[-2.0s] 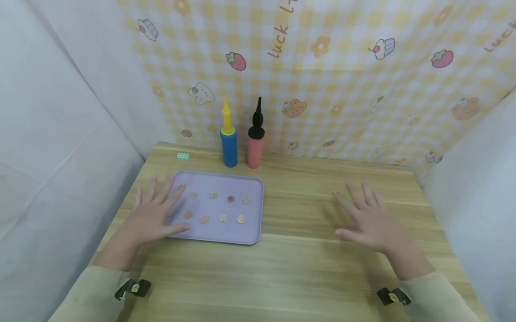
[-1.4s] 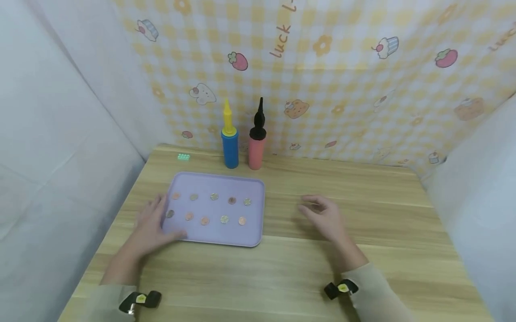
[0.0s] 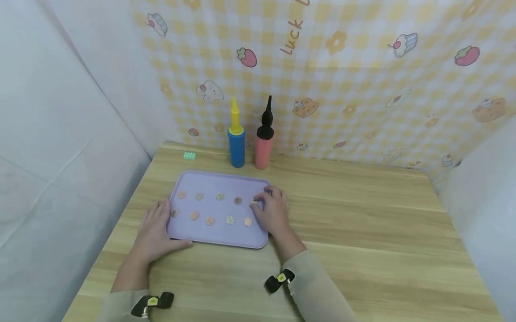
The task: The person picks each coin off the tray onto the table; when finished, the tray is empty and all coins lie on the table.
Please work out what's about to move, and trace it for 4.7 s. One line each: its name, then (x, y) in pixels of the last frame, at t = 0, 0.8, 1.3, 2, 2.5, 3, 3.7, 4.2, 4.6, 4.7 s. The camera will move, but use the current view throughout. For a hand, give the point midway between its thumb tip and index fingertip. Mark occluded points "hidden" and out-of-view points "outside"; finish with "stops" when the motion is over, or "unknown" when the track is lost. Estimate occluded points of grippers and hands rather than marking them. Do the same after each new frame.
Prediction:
silver coin: (253, 203) (253, 203) (254, 199) (254, 200) (262, 196) (281, 193) (279, 195) stops
right hand: (250, 203) (247, 204) (248, 200) (248, 201) (255, 197) (277, 193) (274, 196) stops

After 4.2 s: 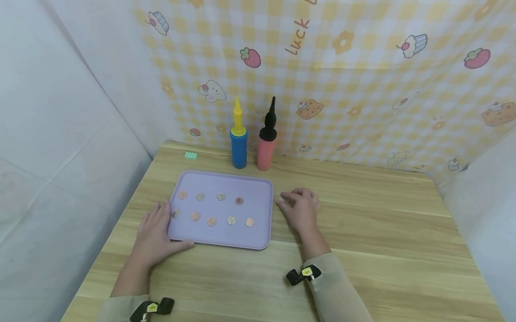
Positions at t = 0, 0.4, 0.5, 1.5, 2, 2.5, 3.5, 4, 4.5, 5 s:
copper coin: (249, 222) (249, 222) (249, 222) (249, 226) (249, 228) (245, 231) (250, 227) (263, 228) (279, 224) (277, 225)
right hand: (277, 199) (277, 198) (276, 199) (246, 228) (245, 230) (241, 235) (244, 230) (255, 231) (271, 228) (271, 228)

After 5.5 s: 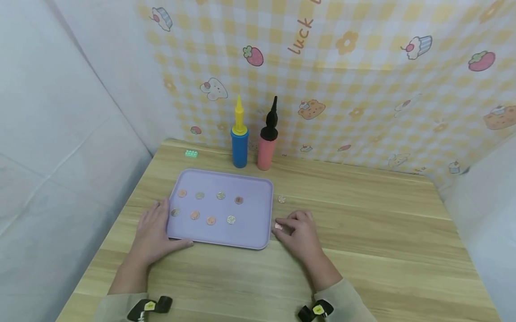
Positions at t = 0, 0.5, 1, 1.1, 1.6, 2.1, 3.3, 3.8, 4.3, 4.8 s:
right hand: (272, 228) (272, 227) (256, 222) (250, 221) (228, 219) (230, 222) (229, 227) (232, 223) (235, 223) (230, 225)

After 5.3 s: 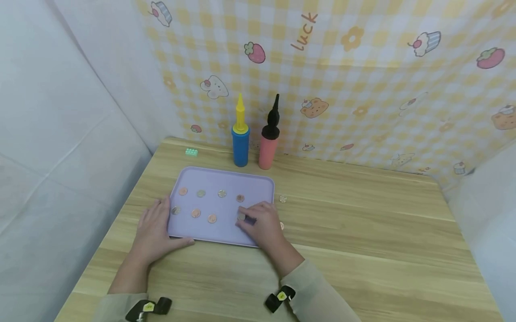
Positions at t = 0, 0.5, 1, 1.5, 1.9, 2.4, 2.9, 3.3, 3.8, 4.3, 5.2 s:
silver coin: (241, 216) (244, 212) (246, 213) (271, 206) (298, 200) (302, 201) stops
right hand: (233, 218) (236, 215) (238, 215) (264, 208) (292, 202) (298, 202) (300, 201) (300, 200) (276, 198) (239, 202) (238, 207)

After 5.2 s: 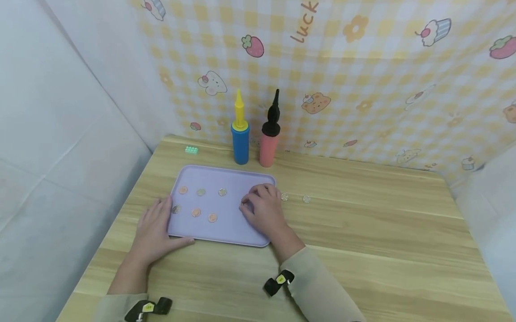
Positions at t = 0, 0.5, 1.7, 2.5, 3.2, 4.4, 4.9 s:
dark copper coin: (243, 203) (243, 204) (243, 200) (236, 215) (235, 215) (241, 205) (254, 213)
right hand: (239, 206) (239, 207) (238, 201) (230, 215) (231, 218) (236, 206) (247, 215)

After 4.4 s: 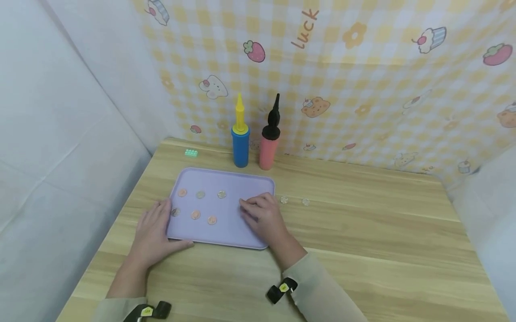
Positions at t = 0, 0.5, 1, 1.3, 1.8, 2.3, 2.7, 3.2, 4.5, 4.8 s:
dark copper coin: (242, 207) (254, 216) (285, 220) (301, 224) (305, 228) stops
right hand: (236, 208) (248, 218) (279, 223) (294, 227) (301, 232) (300, 232) (301, 229) (280, 227) (206, 225) (209, 227)

